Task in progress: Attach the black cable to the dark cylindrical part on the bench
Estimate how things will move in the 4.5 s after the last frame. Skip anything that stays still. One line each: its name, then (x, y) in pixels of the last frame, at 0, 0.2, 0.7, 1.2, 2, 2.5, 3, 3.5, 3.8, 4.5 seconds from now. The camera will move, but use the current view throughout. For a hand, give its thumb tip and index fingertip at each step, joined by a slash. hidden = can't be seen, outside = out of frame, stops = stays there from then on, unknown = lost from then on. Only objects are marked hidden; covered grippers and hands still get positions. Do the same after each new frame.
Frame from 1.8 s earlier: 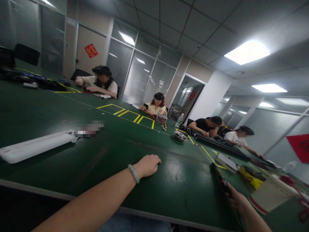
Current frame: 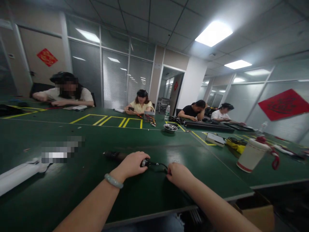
black cable: (165, 169) (166, 168) (174, 187) (168, 185) (168, 188) (168, 189) (167, 189) stops
left hand: (148, 169)/(151, 160) (149, 167)/(151, 161) (146, 163)/(149, 159) (149, 163)/(150, 160) stops
right hand: (170, 175)/(170, 174) (168, 174)/(170, 171) (159, 171)/(159, 171) (155, 161)/(156, 162) (155, 165)/(155, 164) stops

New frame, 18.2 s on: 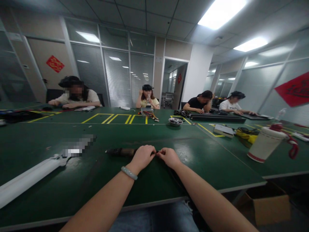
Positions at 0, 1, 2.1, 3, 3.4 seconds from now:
dark cylindrical tool: (131, 152) (130, 152) (130, 152) (186, 146) (232, 152)
black cable: (175, 177) (175, 178) (175, 179) (209, 182) (241, 195)
left hand: (154, 155)/(155, 154) (154, 155)/(155, 154) (154, 155)/(154, 154) (159, 161)/(162, 153) (159, 160)/(160, 154)
right hand: (157, 154)/(159, 156) (159, 156)/(159, 155) (157, 154)/(159, 154) (210, 155)/(213, 157) (258, 169)/(263, 176)

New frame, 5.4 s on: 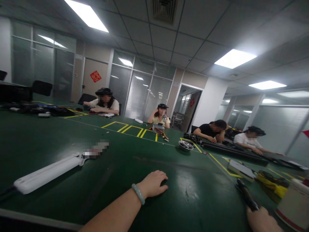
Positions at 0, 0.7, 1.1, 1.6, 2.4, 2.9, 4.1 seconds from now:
dark cylindrical tool: (247, 196) (213, 193) (189, 190) (146, 175) (140, 168) stops
black cable: hidden hidden hidden hidden (187, 208) (183, 217) (174, 207)
left hand: (169, 189)/(170, 180) (168, 188)/(170, 176) (171, 181)/(175, 169) (168, 172)/(169, 171) (162, 175)/(161, 166) (159, 177)/(162, 168) (161, 176)/(161, 174)

